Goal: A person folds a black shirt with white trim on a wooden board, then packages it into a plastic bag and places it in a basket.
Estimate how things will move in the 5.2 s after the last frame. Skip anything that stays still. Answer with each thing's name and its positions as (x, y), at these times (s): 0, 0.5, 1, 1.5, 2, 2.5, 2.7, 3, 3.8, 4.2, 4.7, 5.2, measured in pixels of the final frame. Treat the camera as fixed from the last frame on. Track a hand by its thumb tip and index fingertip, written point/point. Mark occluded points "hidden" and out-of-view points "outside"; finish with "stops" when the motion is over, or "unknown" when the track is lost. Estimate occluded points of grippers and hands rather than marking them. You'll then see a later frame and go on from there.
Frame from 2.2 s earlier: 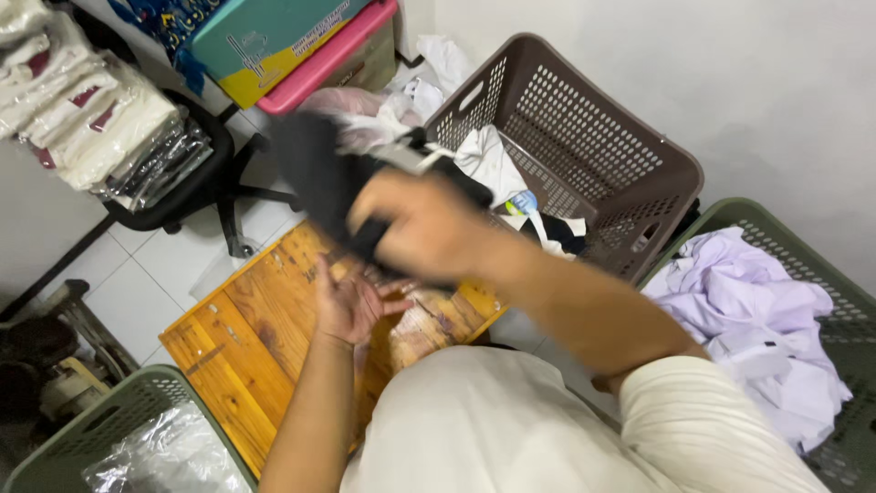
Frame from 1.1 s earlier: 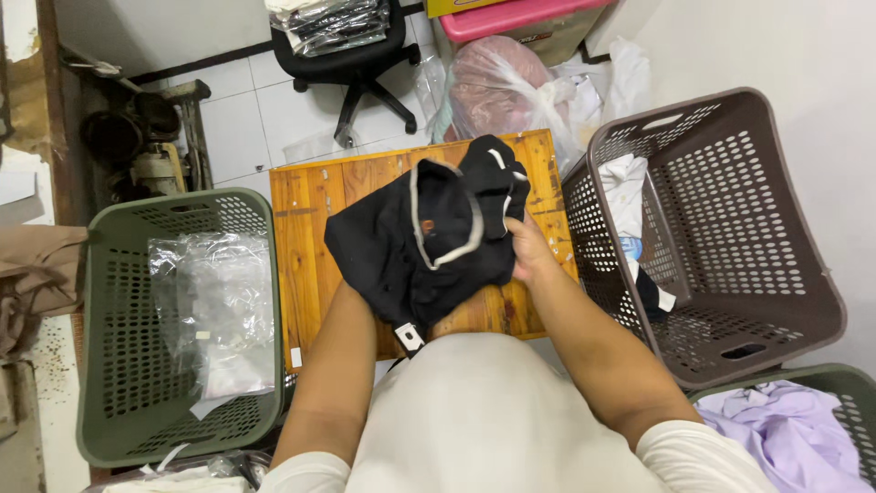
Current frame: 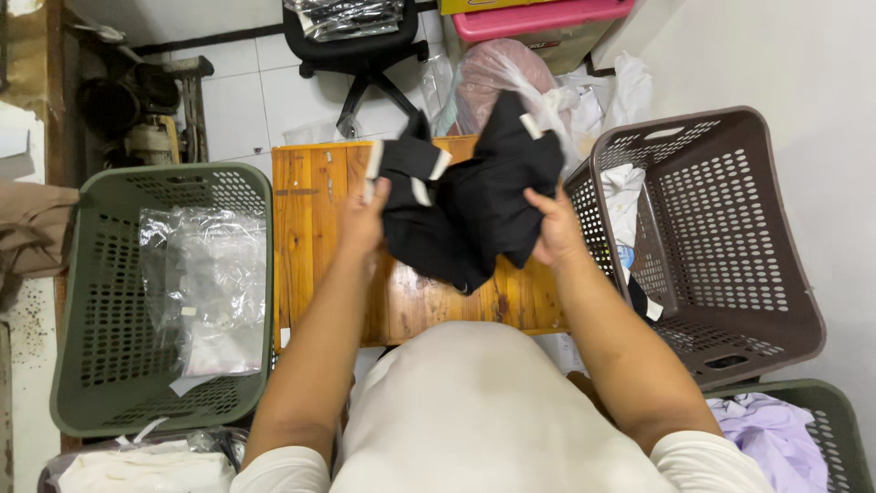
black shirt with white trim: (463, 205) (413, 241) (402, 251) (370, 240) (395, 237) (402, 234) (404, 239) (404, 230) (404, 242) (407, 229) (403, 228) (405, 240)
left hand: (387, 174)/(386, 182) (231, 264)/(233, 270) (255, 278)/(232, 276) (171, 298)/(113, 318) (371, 297)/(358, 259) (374, 265)/(365, 230) (389, 261)/(378, 233) (410, 253)/(410, 238) (462, 319)/(447, 303) (475, 276)/(484, 280) (475, 214)/(473, 185) (372, 290)/(349, 266)
right hand: (522, 191)/(535, 162) (549, 228)/(582, 223) (543, 254)/(567, 241) (497, 274)/(510, 254) (516, 238)/(540, 226) (545, 259)/(553, 261) (554, 270)/(558, 268) (528, 266)/(536, 266) (518, 240)/(537, 253) (530, 236)/(551, 228) (535, 202)/(542, 196) (533, 281)/(539, 266)

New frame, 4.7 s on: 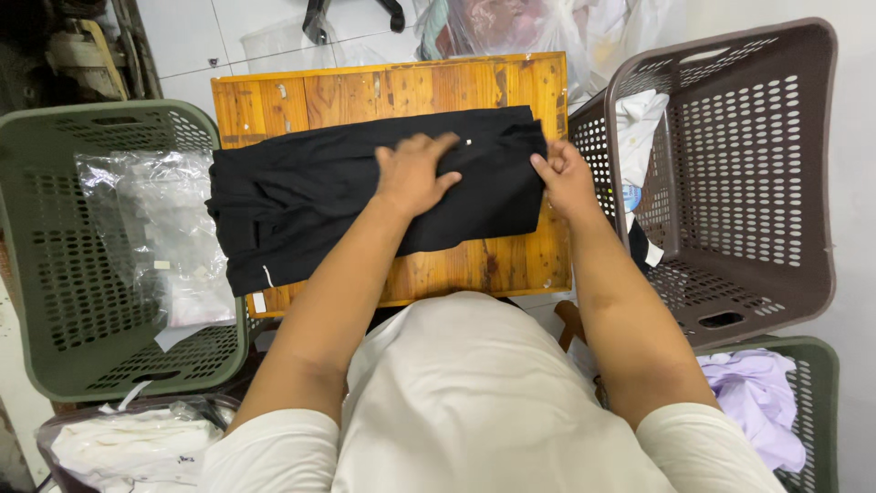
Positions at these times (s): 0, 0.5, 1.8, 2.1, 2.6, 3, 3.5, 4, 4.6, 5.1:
black shirt with white trim: (372, 192) (379, 198) (390, 208) (384, 208) (377, 202) (338, 202) (355, 206) (359, 207) (384, 217) (380, 211)
left hand: (456, 177)/(454, 138) (342, 261)/(314, 232) (333, 262)/(331, 245) (296, 278)/(282, 261) (266, 254)/(260, 225) (276, 233)/(284, 225) (256, 256)/(249, 240) (266, 254)/(273, 242) (269, 241)/(275, 224) (274, 207)/(281, 207)
right hand: (530, 156)/(539, 145) (525, 239)/(532, 221) (483, 241)/(486, 200) (481, 240)/(485, 196) (402, 212)/(391, 183) (314, 260)/(289, 198) (407, 197)/(412, 175) (474, 195)/(468, 186) (495, 273)/(476, 266) (396, 182)/(386, 159)

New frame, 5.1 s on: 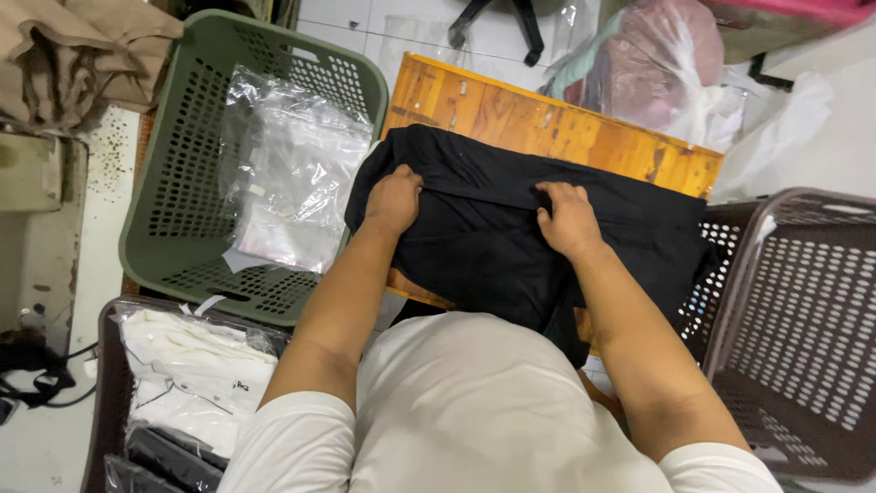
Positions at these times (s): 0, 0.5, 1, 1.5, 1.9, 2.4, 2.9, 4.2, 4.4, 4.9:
black shirt with white trim: (513, 230) (514, 224) (504, 222) (503, 220) (506, 213) (512, 215) (512, 209) (517, 218) (519, 217) (512, 219)
left hand: (418, 188)/(420, 189) (403, 192)/(405, 185) (381, 143)/(392, 138) (386, 129)/(359, 120) (389, 123)/(386, 103) (407, 170)/(411, 160) (405, 150)/(408, 123) (411, 187)/(417, 183) (410, 173)/(414, 166) (385, 208)/(374, 191)
right hand: (541, 211)/(539, 187) (527, 214)/(528, 216) (502, 211)/(496, 199) (495, 218)/(491, 210) (498, 185)/(498, 181) (521, 186)/(525, 180) (524, 199)/(524, 192) (556, 217)/(562, 217) (562, 193)/(569, 188) (536, 252)/(582, 227)

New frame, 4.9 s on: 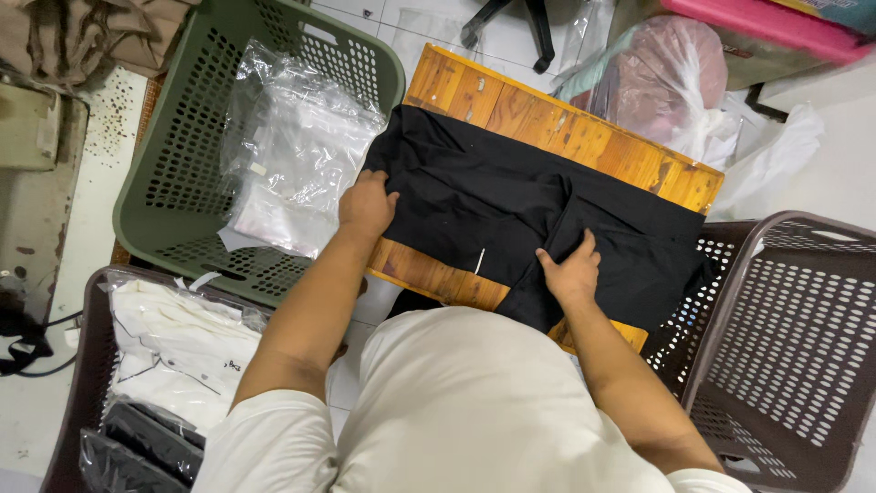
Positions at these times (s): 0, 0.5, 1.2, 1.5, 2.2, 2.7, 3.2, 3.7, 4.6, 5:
black shirt with white trim: (520, 219) (529, 213) (540, 217) (537, 220) (540, 221) (537, 220) (543, 220) (542, 221) (542, 219) (527, 213)
left hand: (395, 198)/(386, 179) (405, 165)/(405, 159) (478, 224)/(483, 205) (480, 202)/(472, 187) (465, 196)/(462, 191) (489, 201)/(485, 189) (469, 191)/(464, 185) (473, 191)/(467, 187) (414, 195)/(402, 187) (377, 202)/(371, 196)
right hand: (540, 254)/(587, 233) (585, 234)/(606, 221) (645, 235)/(640, 227) (651, 253)/(652, 241) (678, 257)/(680, 250) (700, 270)/(706, 261) (693, 275)/(719, 253) (712, 276)/(734, 252) (630, 275)/(649, 253) (587, 256)/(607, 233)

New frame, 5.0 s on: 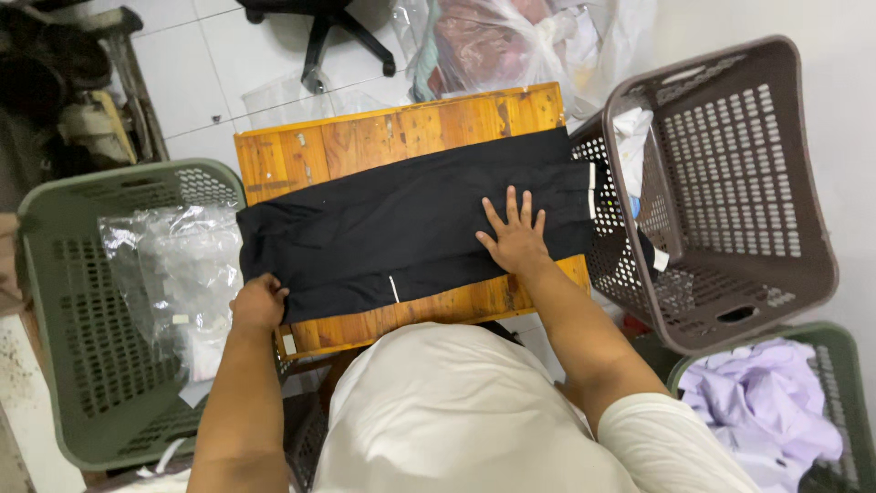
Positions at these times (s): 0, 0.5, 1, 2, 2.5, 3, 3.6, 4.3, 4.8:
black shirt with white trim: (413, 223) (406, 233) (418, 228) (437, 229) (425, 235) (412, 237) (402, 240) stops
left hand: (286, 291)/(278, 289) (221, 299)/(213, 297) (380, 289)/(367, 254) (538, 244)/(533, 208) (515, 189)/(528, 190) (461, 201)/(479, 214) (460, 235)/(433, 207) (428, 253)/(434, 231) (467, 264)/(455, 228)
right hand: (477, 233)/(485, 201) (430, 255)/(435, 223) (491, 237)/(495, 210) (590, 202)/(593, 190) (553, 223)/(547, 171) (485, 248)/(478, 212) (519, 272)/(550, 217) (540, 284)/(514, 251) (506, 219)/(523, 213)

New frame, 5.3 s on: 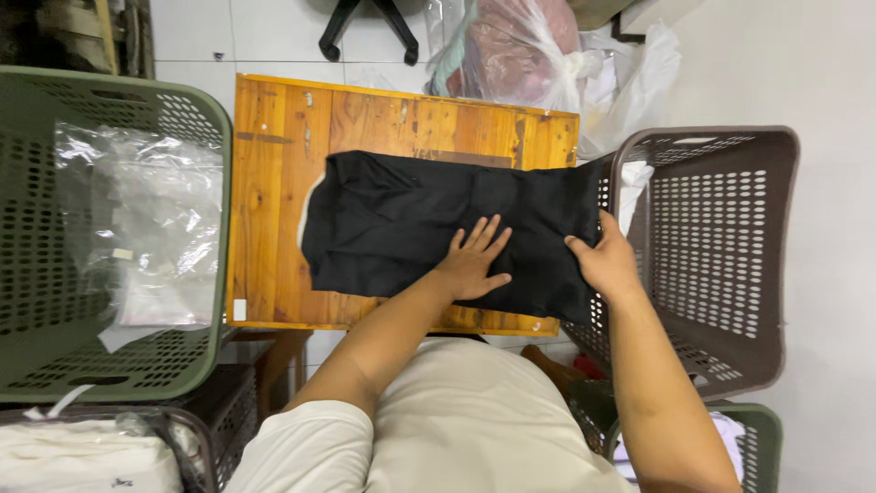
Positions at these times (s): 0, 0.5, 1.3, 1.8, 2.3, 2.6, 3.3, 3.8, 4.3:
black shirt with white trim: (452, 233) (421, 225) (414, 227) (395, 231) (401, 229) (400, 230) (396, 169) (402, 203) (406, 207)
left hand: (509, 277)/(509, 232) (471, 236)/(490, 208) (372, 234)/(369, 223) (341, 231)/(338, 230) (345, 242)/(323, 222) (365, 244)/(371, 200) (307, 159)/(352, 167) (349, 193)/(327, 172) (348, 169)/(340, 154)
right hand: (569, 238)/(589, 213) (477, 215)/(505, 178) (472, 224)/(492, 220) (442, 227)/(450, 226) (441, 230)/(459, 218) (434, 236)/(459, 212) (388, 265)/(360, 233) (463, 221)/(486, 197) (463, 227)/(473, 235)

